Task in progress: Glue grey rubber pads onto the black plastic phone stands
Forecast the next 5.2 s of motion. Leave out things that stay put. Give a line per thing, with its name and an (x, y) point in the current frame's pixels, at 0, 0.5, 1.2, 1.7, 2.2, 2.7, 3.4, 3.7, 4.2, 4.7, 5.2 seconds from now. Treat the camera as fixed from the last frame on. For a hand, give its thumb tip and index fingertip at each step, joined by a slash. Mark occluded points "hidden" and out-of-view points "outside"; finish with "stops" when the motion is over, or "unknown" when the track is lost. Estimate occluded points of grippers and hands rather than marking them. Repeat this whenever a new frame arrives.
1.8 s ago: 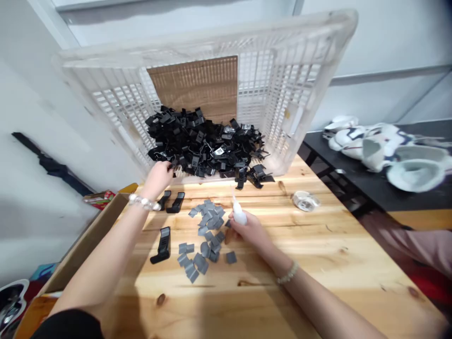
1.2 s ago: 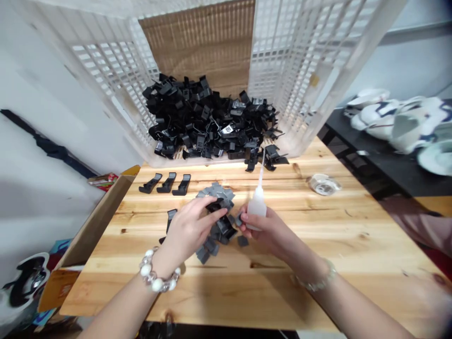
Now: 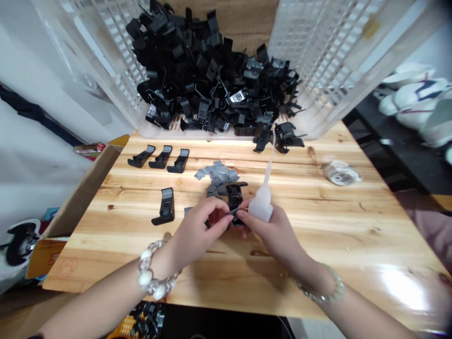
white glue bottle with long nozzle: (261, 203) (262, 205) (262, 208) (265, 206) (267, 210) (261, 214) (262, 209) (257, 212) (277, 194) (250, 210) (249, 209)
black plastic phone stand: (236, 201) (232, 202) (235, 198) (241, 194) (238, 193) (234, 205) (223, 235) (219, 239) (225, 223) (226, 222) (227, 220)
grey rubber pad: (234, 214) (238, 219) (237, 221) (237, 215) (239, 217) (232, 227) (241, 229) (236, 230) (248, 201) (232, 222) (230, 218)
left hand: (230, 216)/(229, 215) (229, 225)/(236, 226) (223, 226)/(236, 226) (227, 221)/(235, 213) (226, 219)/(240, 213) (231, 211)/(232, 217) (227, 209)/(230, 218) (235, 221)/(240, 239) (234, 216)/(238, 220) (234, 214)/(242, 218) (235, 219)/(238, 221)
right hand: (235, 211)/(240, 211) (236, 218)/(238, 214) (237, 219)/(238, 215) (240, 212)/(240, 206) (239, 218)/(237, 208) (234, 226)/(239, 226) (239, 226)/(243, 222) (236, 229)/(238, 223) (248, 202)/(253, 200) (232, 222)/(236, 221) (230, 219)/(236, 219)

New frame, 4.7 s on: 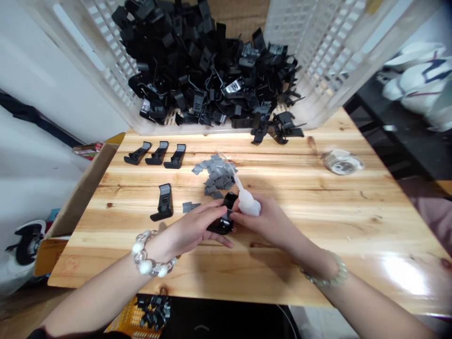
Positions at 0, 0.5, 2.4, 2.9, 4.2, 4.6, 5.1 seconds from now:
white glue bottle with long nozzle: (248, 202) (247, 202) (316, 176) (311, 178) (312, 179) (305, 183) (303, 185)
black plastic phone stand: (224, 216) (225, 213) (219, 208) stops
grey rubber pad: (230, 215) (228, 211) (222, 203) stops
left hand: (231, 207)/(240, 211) (233, 211)/(236, 214) (224, 203)/(226, 210) stops
right hand: (229, 215)/(234, 214) (228, 213)/(234, 212) (299, 169)/(307, 176) (293, 170)/(302, 177) (294, 172)/(308, 179) (287, 177)/(300, 183) (286, 180)/(300, 185)

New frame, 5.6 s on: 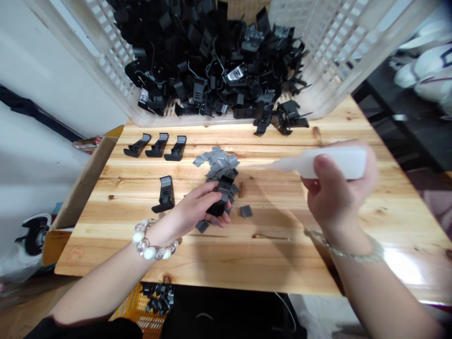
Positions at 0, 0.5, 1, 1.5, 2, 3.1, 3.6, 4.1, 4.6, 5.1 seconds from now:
white glue bottle with long nozzle: (331, 163) (267, 180) (249, 195) (267, 182) (260, 190) (255, 195) (249, 197) (257, 186) stops
black plastic phone stand: (221, 197) (226, 196) (226, 201) (227, 201) (229, 204) (229, 204) (228, 205) (231, 204) stops
grey rubber pad: (223, 192) (226, 194) (233, 191) (241, 187) (235, 191) stops
left hand: (226, 194)/(227, 199) (229, 196)/(234, 195) (237, 199)/(238, 198) (233, 200)/(239, 203) (236, 202)/(244, 196) (234, 202)/(244, 197) (236, 203)/(242, 204) (235, 204)/(244, 193) (237, 205)/(245, 195) (237, 206)/(246, 197)
right hand: (312, 155)/(322, 160) (245, 190)/(252, 183) (235, 198)/(238, 202) (246, 184)/(250, 185) (241, 189)/(244, 190) (241, 195)/(242, 193) (240, 196)/(240, 193) (235, 192)/(244, 189) stops

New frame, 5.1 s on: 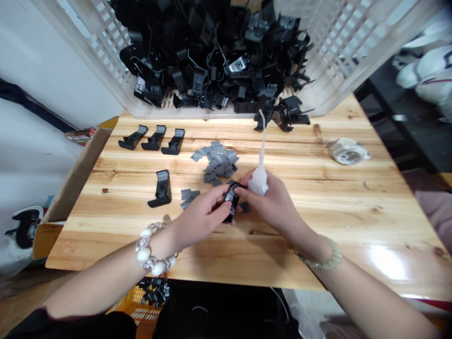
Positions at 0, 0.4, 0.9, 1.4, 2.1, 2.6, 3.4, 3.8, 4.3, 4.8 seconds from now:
white glue bottle with long nozzle: (258, 181) (259, 181) (258, 182) (262, 179) (258, 181) (263, 184) (272, 172) (269, 170) (272, 160) (268, 162)
black plastic phone stand: (231, 202) (231, 202) (230, 202) (229, 201) (230, 202) (231, 204) (143, 185) (146, 188) stops
black plastic phone stand: hidden hidden hidden hidden hidden hidden hidden hidden (203, 97) (208, 122)
left hand: (236, 202)/(245, 193) (235, 201)/(245, 192) (235, 202)/(242, 193) (234, 199)/(236, 186) (235, 205)/(239, 186) (238, 206)/(241, 189) (141, 176)/(137, 164) (171, 158)/(167, 141) (217, 96)/(209, 90) (212, 124)/(216, 113)
right hand: (235, 189)/(246, 185) (235, 189)/(246, 185) (235, 190)/(246, 186) (238, 182)/(245, 185) (231, 189)/(242, 187) (233, 190)/(245, 188) (249, 173)/(256, 175) (250, 182)/(252, 174) (258, 170)/(260, 166) unknown

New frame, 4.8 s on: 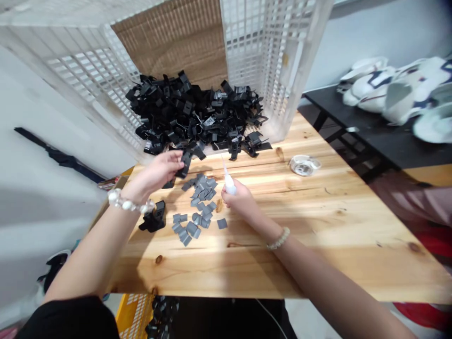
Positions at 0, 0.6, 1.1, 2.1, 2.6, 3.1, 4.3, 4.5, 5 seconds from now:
white glue bottle with long nozzle: (233, 184) (231, 186) (223, 181) (232, 173) (228, 177) (214, 186) (217, 186) (216, 188) (211, 199)
black plastic phone stand: (184, 164) (185, 195) (186, 193) (192, 201) (191, 208) (194, 210) (194, 210) (193, 211) (198, 216)
grey rubber pad: hidden hidden (213, 190) (231, 187) (223, 185) (201, 197) (204, 199) (201, 204) (197, 203)
left hand: (187, 164)/(190, 157) (186, 198)/(190, 193) (190, 199)/(190, 192) (199, 206)/(202, 201) (193, 199)/(197, 202) (198, 202)/(200, 195) (197, 201)/(203, 194) (196, 201)/(203, 196) (202, 213)/(212, 196)

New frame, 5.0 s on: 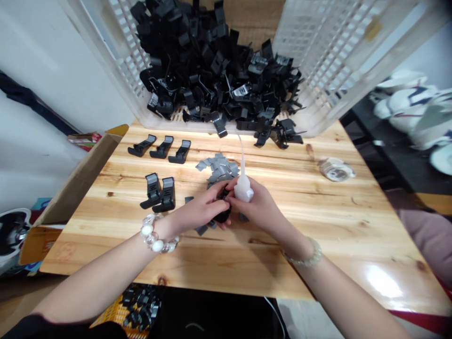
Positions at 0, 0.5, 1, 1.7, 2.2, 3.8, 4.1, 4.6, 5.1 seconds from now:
white glue bottle with long nozzle: (244, 188) (264, 169) (278, 159) (306, 164) (301, 171) (314, 162) (308, 150) (265, 169) (251, 185)
black plastic phone stand: (223, 204) (218, 192) (216, 187) (224, 198) (225, 199) (226, 201) (227, 196) (224, 193) (225, 192)
grey rubber pad: (227, 190) (221, 187) (219, 182) (225, 198) (226, 200) (228, 201) (229, 193) stops
left hand: (233, 204)/(239, 184) (222, 191)/(228, 173) (220, 185)/(221, 174) (224, 201)/(227, 180) (225, 204)/(228, 183) (227, 204)/(231, 183) (229, 200)/(233, 178) (228, 195)/(231, 175) (228, 195)/(228, 174)
right hand: (228, 198)/(229, 192) (248, 170)/(261, 166) (270, 157)/(275, 157) (297, 156)/(302, 161) (286, 164)/(298, 171) (304, 155)/(308, 162) (306, 145)/(301, 147) (264, 162)/(260, 173) (232, 195)/(238, 195)

